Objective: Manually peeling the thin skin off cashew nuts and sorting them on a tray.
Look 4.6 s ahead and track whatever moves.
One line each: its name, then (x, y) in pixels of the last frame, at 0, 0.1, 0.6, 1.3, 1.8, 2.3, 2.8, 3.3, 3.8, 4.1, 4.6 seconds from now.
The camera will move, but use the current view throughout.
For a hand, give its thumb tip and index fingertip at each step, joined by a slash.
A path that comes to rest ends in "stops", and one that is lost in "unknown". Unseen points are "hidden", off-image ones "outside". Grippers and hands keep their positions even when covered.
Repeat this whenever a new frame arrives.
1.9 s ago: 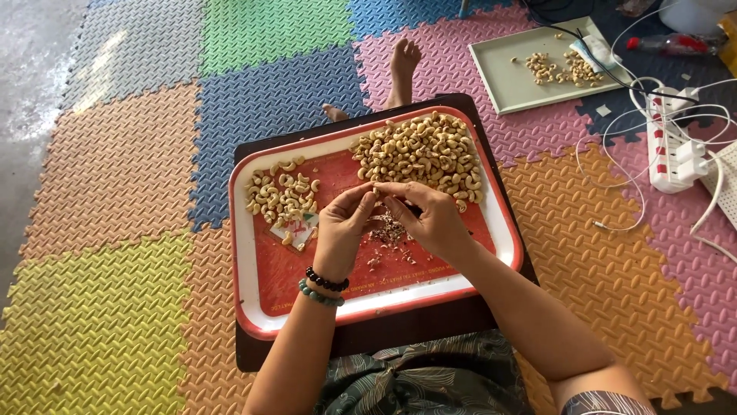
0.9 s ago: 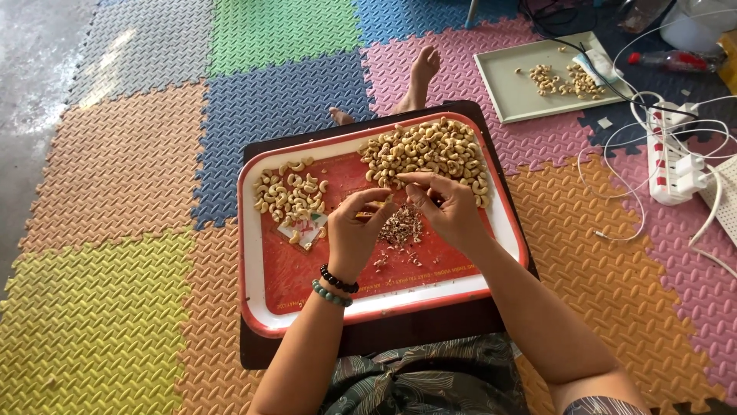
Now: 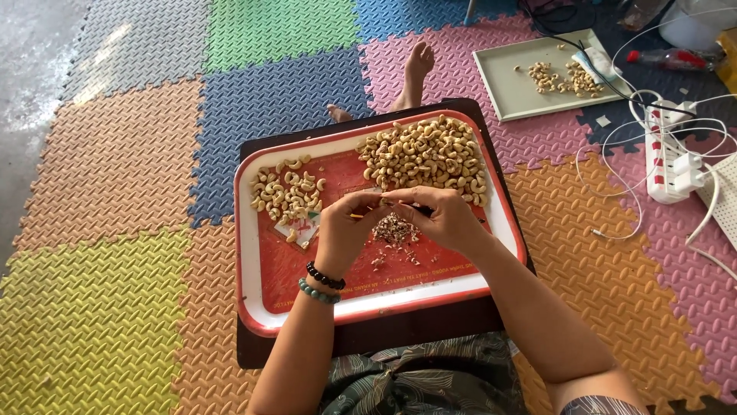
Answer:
small black-handled peeling knife: (423, 210) (422, 210) (424, 211) (434, 183) (434, 186) (435, 197) (426, 207) stops
left hand: (391, 210)/(382, 199) (391, 213)/(383, 200) (392, 214)/(384, 203) (381, 194)/(380, 188) (387, 201)/(385, 197) stops
right hand: (395, 210)/(387, 199) (395, 211)/(386, 200) (396, 211)/(387, 204) (415, 186)/(415, 156) (410, 188)/(410, 161) (408, 191)/(402, 173) (393, 198)/(387, 186) stops

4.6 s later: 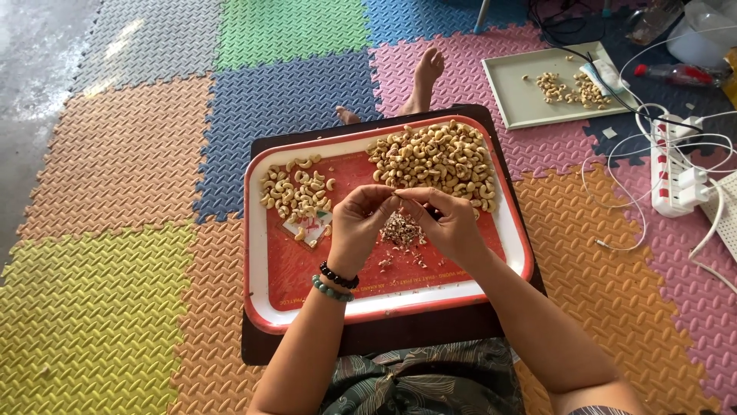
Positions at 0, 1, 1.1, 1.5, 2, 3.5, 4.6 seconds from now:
small black-handled peeling knife: (433, 212) (438, 206) (449, 198) (469, 197) (449, 185) (430, 211) (435, 212)
left hand: (398, 198)/(393, 189) (388, 195)/(394, 184) (378, 191)/(384, 181) (358, 183)/(360, 172) (401, 207)/(402, 191) (392, 201)/(393, 188) (388, 196)/(393, 187)
right hand: (401, 199)/(397, 191) (407, 195)/(402, 181) (425, 188)/(415, 172) (440, 192)/(434, 157) (424, 190)/(429, 149) (405, 200)/(395, 189) (408, 195)/(400, 183)

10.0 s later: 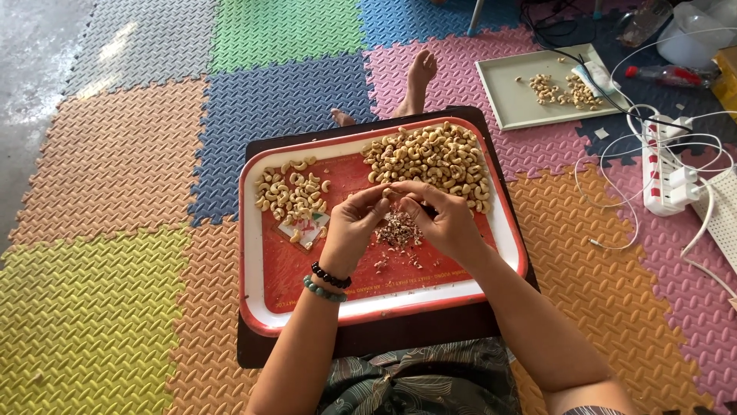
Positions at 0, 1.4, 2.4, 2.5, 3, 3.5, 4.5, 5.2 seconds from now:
small black-handled peeling knife: (427, 210) (427, 213) (426, 210) (426, 210) (440, 217) (452, 182) (452, 201) (425, 207)
left hand: (387, 202)/(386, 185) (389, 203)/(389, 190) (387, 203)/(387, 188) (387, 202)/(389, 189) (387, 201)/(394, 195) (332, 186)/(312, 162) (391, 208)/(392, 192) (383, 199)/(387, 181)
right hand: (402, 202)/(394, 183) (398, 205)/(391, 188) (398, 205)/(390, 185) (400, 205)/(391, 185) (404, 200)/(391, 191) (436, 181)/(441, 143) (422, 195)/(419, 155) (399, 202)/(393, 180)

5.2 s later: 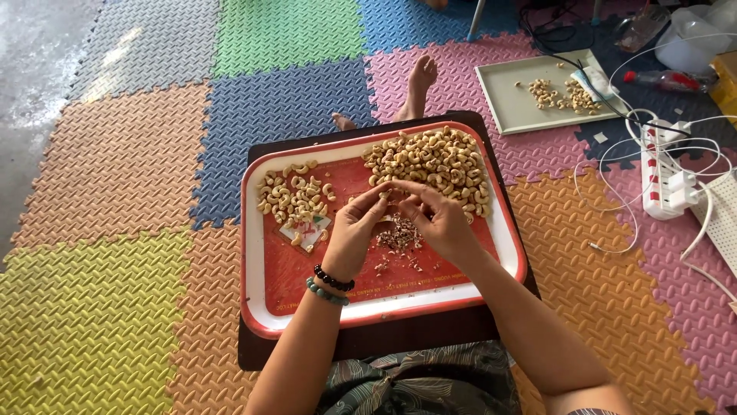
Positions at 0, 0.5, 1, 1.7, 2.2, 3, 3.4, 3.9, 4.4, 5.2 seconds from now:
small black-handled peeling knife: (425, 210) (422, 215) (421, 216) (424, 215) (437, 217) (428, 212) (450, 196) (456, 201) (427, 204) (424, 216)
cashew nut: (386, 193) (388, 194) (387, 198) (391, 194) (394, 194) (393, 196) (363, 202) hidden hidden hidden
cashew nut: hidden hidden hidden hidden hidden hidden hidden hidden (399, 201) (384, 194)
left hand: (384, 202)/(388, 184) (382, 201)/(387, 186) (384, 201)/(391, 190) (386, 200)/(389, 191) (393, 202)/(390, 194) (399, 204)/(390, 194) (367, 199)/(363, 190) (389, 210)/(391, 199) (395, 209)/(399, 194) (381, 201)/(381, 186)
right hand: (400, 205)/(394, 183) (395, 207)/(389, 194) (396, 207)/(390, 197) (397, 205)/(391, 186) (407, 200)/(397, 189) (402, 202)/(394, 189) (428, 186)/(428, 160) (425, 193)/(427, 151) (401, 213)/(408, 164) (398, 210)/(388, 191)

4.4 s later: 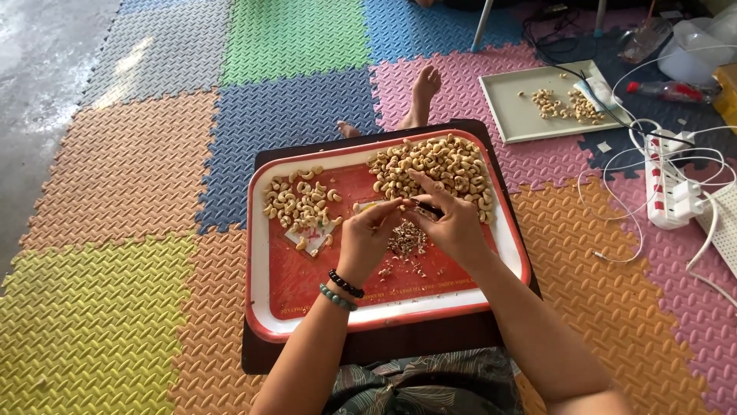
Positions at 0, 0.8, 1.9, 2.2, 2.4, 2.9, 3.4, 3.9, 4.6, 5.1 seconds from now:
small black-handled peeling knife: (430, 210) (426, 222) (440, 223) (428, 217) (426, 220) (427, 219) (440, 222) (429, 217) (445, 220) (428, 219)
cashew nut: (402, 206) (387, 199) (395, 203) (389, 198) (389, 198) (391, 201) (396, 203) (394, 199) (395, 203) (391, 198)
left hand: (397, 214)/(401, 200) (384, 206)/(383, 191) (393, 212)/(392, 198) (388, 206)/(386, 188) (389, 207)/(386, 187) (392, 211)/(388, 190) (393, 214)/(393, 198) (392, 212)/(390, 193) (392, 210)/(395, 198) (386, 207)/(389, 193)
right hand: (404, 218)/(411, 170) (400, 215)/(391, 197) (405, 210)/(398, 199) (402, 209)/(394, 192) (398, 212)/(392, 194) (401, 213)/(396, 195) (406, 207)/(399, 198) (400, 212)/(398, 196) (408, 207)/(399, 201) (399, 210)/(392, 196)

